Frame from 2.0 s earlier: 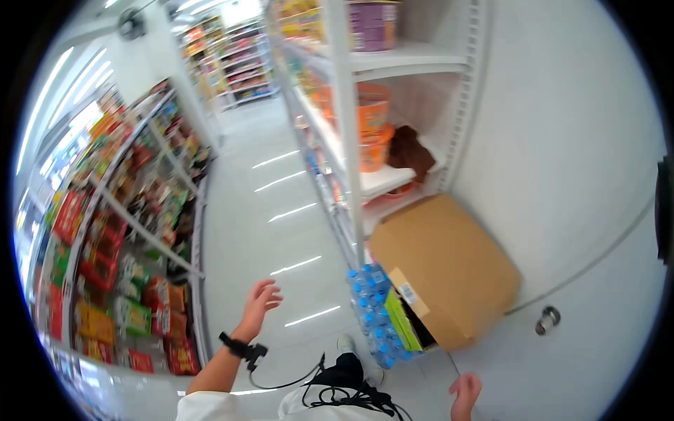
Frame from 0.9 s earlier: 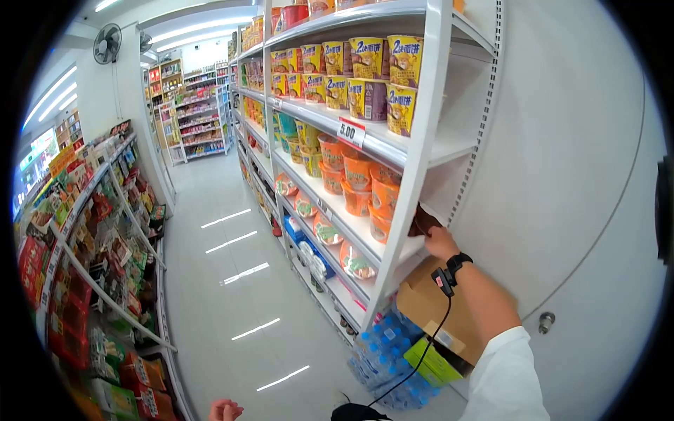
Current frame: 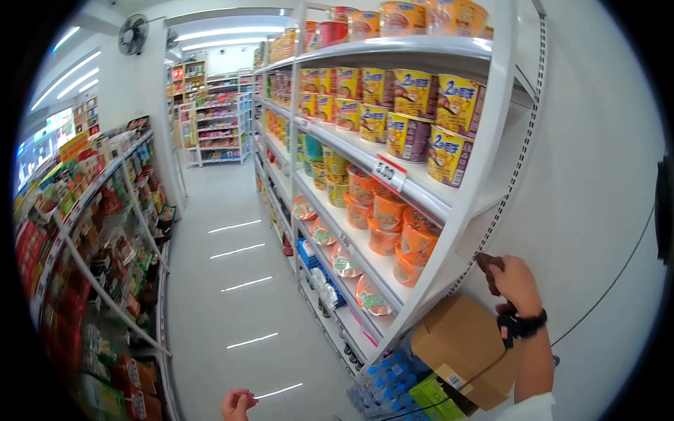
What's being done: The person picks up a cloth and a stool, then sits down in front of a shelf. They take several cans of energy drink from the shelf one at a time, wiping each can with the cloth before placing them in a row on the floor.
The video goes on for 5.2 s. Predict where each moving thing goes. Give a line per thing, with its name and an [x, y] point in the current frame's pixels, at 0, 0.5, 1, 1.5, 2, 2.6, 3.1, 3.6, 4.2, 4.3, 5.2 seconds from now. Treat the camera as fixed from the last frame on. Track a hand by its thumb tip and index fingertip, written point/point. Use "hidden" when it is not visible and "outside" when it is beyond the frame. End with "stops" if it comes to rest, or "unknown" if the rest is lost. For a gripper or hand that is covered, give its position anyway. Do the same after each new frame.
brown cloth: [489, 269] outside hidden hidden hidden hidden hidden hidden hidden hidden hidden

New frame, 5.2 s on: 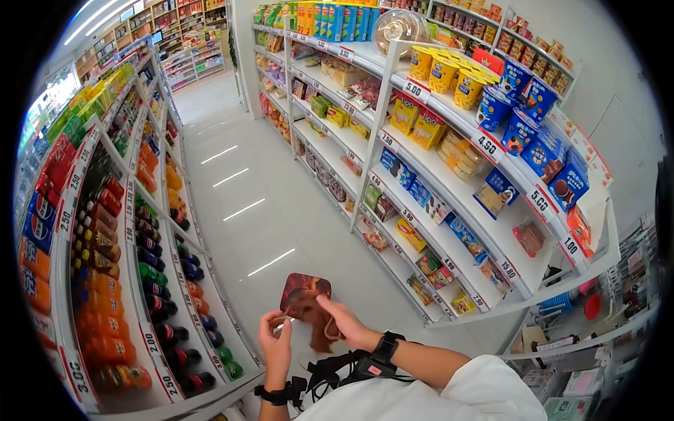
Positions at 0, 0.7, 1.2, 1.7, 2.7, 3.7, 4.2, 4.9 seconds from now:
brown cloth: [314, 319] [322, 243] [291, 198] [278, 195] [304, 246] [302, 270] [308, 269] [256, 245]
red stool with cartoon print: [305, 292] [305, 292] [305, 292] [305, 292] [305, 292] [302, 298] [299, 296] [269, 295]
left hand: [286, 319]/[282, 312] [312, 226]/[314, 227] [305, 208]/[301, 204] [274, 197]/[271, 176] [295, 238]/[294, 241] [289, 315]/[295, 313] [291, 310]/[289, 315] [270, 322]/[270, 328]
right hand: [320, 297]/[309, 310] [342, 215]/[330, 227] [335, 207]/[325, 211] [285, 201]/[265, 198] [303, 238]/[295, 245] [301, 276]/[301, 273] [304, 276]/[305, 269] [260, 259]/[252, 246]

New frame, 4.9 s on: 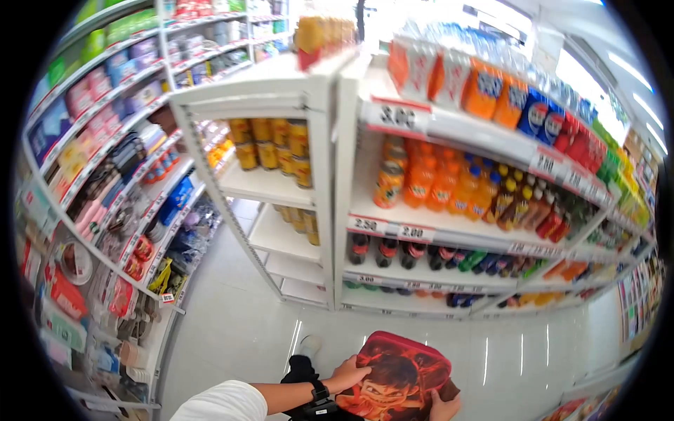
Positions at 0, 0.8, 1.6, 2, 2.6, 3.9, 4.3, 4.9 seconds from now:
brown cloth: [449, 393] [221, 311] [192, 250] [202, 244] [228, 293] [244, 314] [239, 318] [229, 307]
red stool with cartoon print: [395, 379] [179, 320] [161, 254] [170, 242] [202, 286] [223, 318] [220, 322] [208, 304]
left hand: [371, 366]/[365, 359] [165, 321]/[166, 315] [145, 259]/[149, 256] [158, 244]/[162, 241] [193, 286]/[195, 285] [207, 328]/[208, 327] [204, 333]/[205, 333] [206, 303]/[208, 306]
right hand: [433, 390]/[451, 387] [209, 312]/[228, 306] [181, 250]/[196, 250] [191, 244]/[204, 245] [221, 289]/[230, 295] [236, 312]/[243, 320] [232, 317]/[239, 323] [227, 302]/[231, 310]

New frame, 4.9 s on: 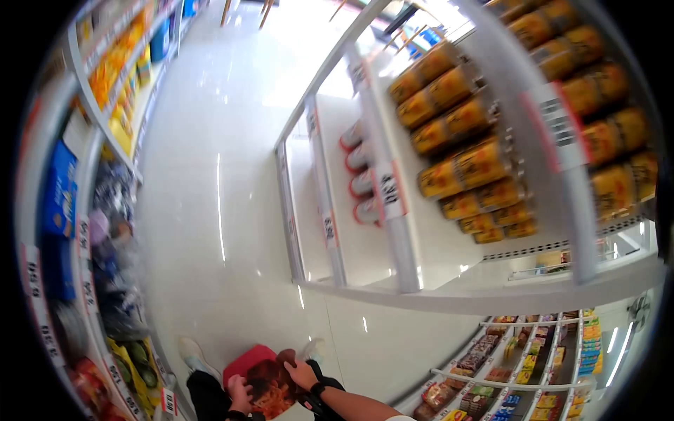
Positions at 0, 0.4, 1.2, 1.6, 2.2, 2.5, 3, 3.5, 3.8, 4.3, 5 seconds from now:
brown cloth: [288, 362] [296, 384] hidden hidden hidden [394, 358] hidden hidden hidden [257, 256] [250, 254]
red stool with cartoon print: [259, 382] hidden hidden hidden hidden [265, 370] [249, 361] [249, 363] [239, 343] [221, 322] hidden
left hand: [240, 377]/[240, 375] [295, 401]/[287, 385] unknown
right hand: [284, 359]/[289, 361] [298, 393]/[284, 378] unknown

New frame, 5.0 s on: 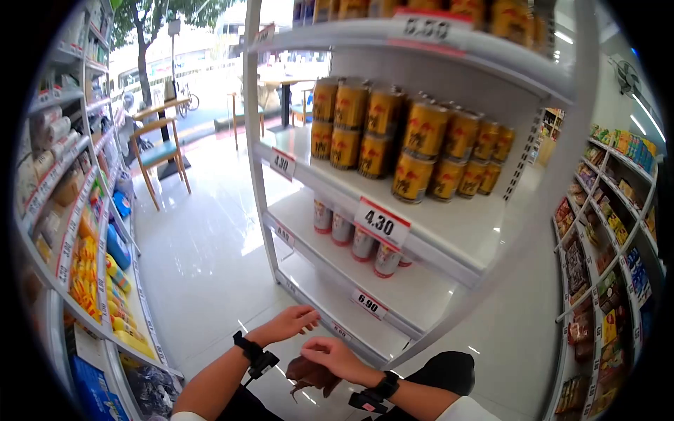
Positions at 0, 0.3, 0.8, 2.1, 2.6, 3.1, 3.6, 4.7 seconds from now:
brown cloth: [311, 375] [370, 378] [397, 376] [373, 394] [386, 401] [353, 402] outside hidden
stacked pair of gold energy drink cans: [419, 153] [419, 153] [419, 153] [422, 141] [333, 260] [302, 344] [298, 365] [292, 391]
left hand: [317, 317]/[319, 318] [363, 364]/[361, 344] [414, 207]/[398, 199] [444, 147]/[412, 120] [317, 225]/[337, 229] [288, 331]/[305, 332] [278, 345]/[306, 353] [273, 375]/[300, 378]
right hand: [304, 349]/[302, 350] [382, 339]/[361, 337] [405, 352]/[377, 347] [369, 366]/[353, 363] [389, 372]/[368, 371] [351, 398]/[350, 400] [336, 412]/[336, 412] outside

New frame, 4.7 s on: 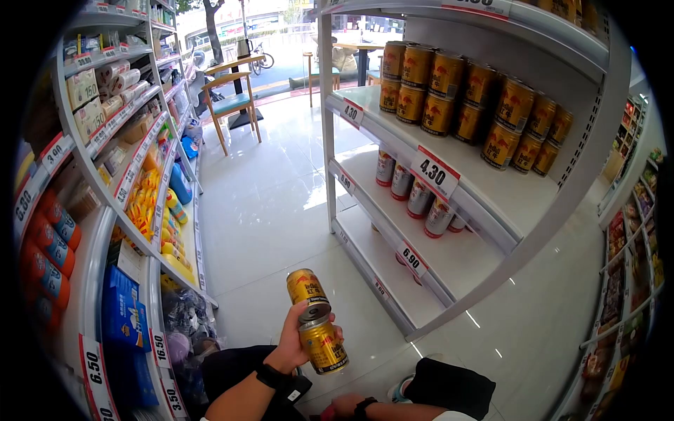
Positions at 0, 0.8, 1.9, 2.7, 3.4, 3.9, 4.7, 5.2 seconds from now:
brown cloth: hidden [419, 299] [369, 300] [381, 295] [373, 300] stops
stacked pair of gold energy drink cans: [316, 321] [375, 320] [355, 340] stops
left hand: [303, 300]/[327, 309] [367, 294]/[395, 311] [371, 332]/[376, 335] [369, 332]/[373, 323] [367, 338]/[367, 322] [371, 341]/[374, 326] stops
right hand: [336, 414]/[340, 411] [429, 288]/[425, 276] [373, 306]/[370, 295] [374, 309]/[385, 292] [368, 311]/[373, 297] [373, 314]/[374, 297] stops

